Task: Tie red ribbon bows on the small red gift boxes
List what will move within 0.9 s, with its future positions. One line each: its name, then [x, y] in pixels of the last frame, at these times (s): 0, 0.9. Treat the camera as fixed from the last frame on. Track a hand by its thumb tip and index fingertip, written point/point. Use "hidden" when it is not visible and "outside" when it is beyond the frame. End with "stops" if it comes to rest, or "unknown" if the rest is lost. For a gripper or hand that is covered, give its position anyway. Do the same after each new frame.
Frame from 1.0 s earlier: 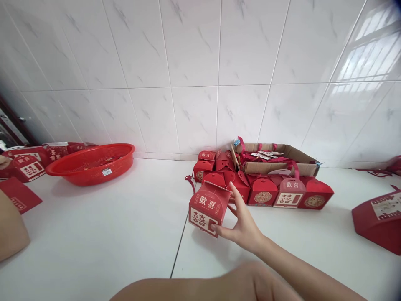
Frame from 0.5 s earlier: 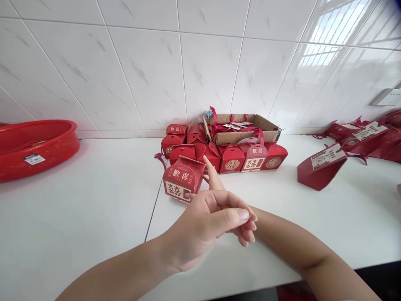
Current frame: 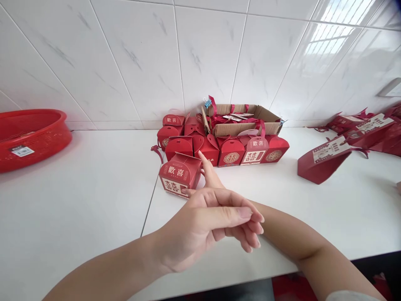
left hand: [253, 212]/[266, 227] [244, 209]/[260, 222]

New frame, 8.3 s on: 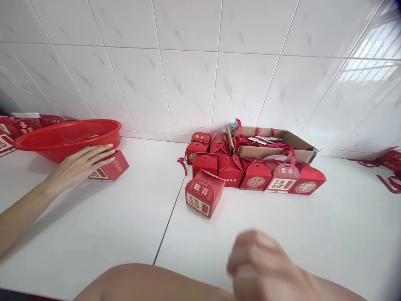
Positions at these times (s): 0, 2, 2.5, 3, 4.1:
small red gift box: [204, 194] [204, 194] [208, 196] [208, 196] [222, 212]

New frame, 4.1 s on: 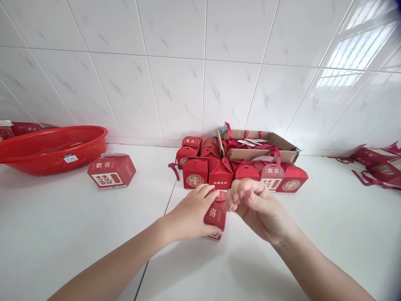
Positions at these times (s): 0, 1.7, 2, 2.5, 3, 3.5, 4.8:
red ribbon: hidden [289, 226] [234, 254] [233, 254] [235, 254] [226, 248] [246, 252]
left hand: [223, 236]/[224, 197] [213, 209]/[207, 182] [203, 200]/[208, 177] [207, 210]/[204, 200] [215, 199]/[215, 206] [221, 179]/[222, 188] [208, 194]/[202, 198]
right hand: [245, 191]/[244, 203] [312, 158]/[301, 169] [234, 186]/[252, 208] [222, 197]/[245, 219] [217, 199]/[238, 219] [223, 185]/[220, 192] [212, 192]/[214, 206]

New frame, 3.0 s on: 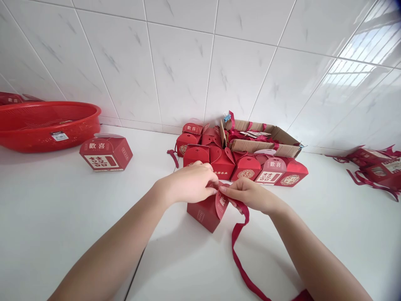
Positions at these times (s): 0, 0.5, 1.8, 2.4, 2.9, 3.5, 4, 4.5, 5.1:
small red gift box: [208, 209] [210, 205] [214, 209] [215, 208] [215, 208] [215, 208] [215, 208] [217, 212] [216, 218]
red ribbon: [235, 242] [229, 237] [247, 241] [242, 220] [208, 178] [221, 189] [224, 191] [228, 193] [218, 203]
left hand: [217, 188]/[216, 195] [227, 168]/[226, 177] [211, 182]/[204, 186] [200, 147]/[198, 155] [153, 107]/[155, 114] [146, 103]/[148, 111] [210, 109]/[208, 97] [217, 108]/[213, 103] [203, 99]/[205, 90]
right hand: [219, 188]/[239, 208] [228, 174]/[223, 181] [214, 181]/[215, 195] [230, 183]/[238, 175] [247, 207]/[232, 184] [297, 170]/[286, 167] [284, 142]/[272, 152] [271, 129]/[266, 137] [290, 125]/[284, 141]

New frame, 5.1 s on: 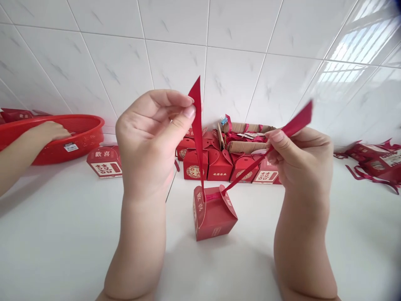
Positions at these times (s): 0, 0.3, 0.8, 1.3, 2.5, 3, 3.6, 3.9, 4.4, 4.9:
small red gift box: [214, 213] [213, 215] [214, 221] [212, 224] [210, 220] [210, 220] [210, 220] [210, 220] [214, 217] [216, 223]
red ribbon: [212, 196] [212, 198] [216, 200] [216, 202] [212, 198] [212, 199] [218, 165] [213, 190] [215, 201] [215, 200]
left hand: [195, 110]/[194, 104] [194, 107]/[196, 101] [201, 103]/[177, 88] [210, 106]/[185, 89] [227, 157]/[234, 159] [223, 146]/[231, 138] [202, 136]/[208, 141] [152, 164]/[151, 168] [147, 187]/[146, 193] [203, 199]/[199, 192]
right hand: [271, 127]/[269, 141] [271, 120]/[263, 137] [265, 107]/[258, 124] [270, 111]/[265, 129] [238, 135]/[230, 143] [243, 144]/[234, 146] [260, 153]/[253, 155] [299, 197]/[299, 211] [302, 218]/[304, 235] [230, 204]/[237, 213]

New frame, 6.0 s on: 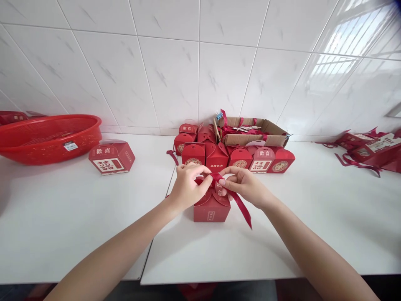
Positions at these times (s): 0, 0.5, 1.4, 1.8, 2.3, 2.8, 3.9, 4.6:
small red gift box: [211, 201] [211, 201] [211, 201] [211, 201] [211, 201] [211, 201] [211, 201] [203, 206]
red ribbon: [217, 179] [215, 184] [213, 182] [212, 181] [211, 182] [212, 185] stops
left hand: [210, 176]/[211, 180] [195, 186]/[191, 184] [203, 164]/[208, 154] [207, 178]/[206, 183] [207, 185]/[204, 180] [210, 186]/[205, 183] [207, 185]/[204, 180] [206, 183]/[203, 177]
right hand: [219, 180]/[216, 180] [212, 183]/[211, 187] [208, 182]/[210, 193] [208, 183]/[212, 181] [210, 183]/[211, 182] [209, 193]/[211, 190] [214, 188]/[210, 186] [210, 186]/[217, 183]

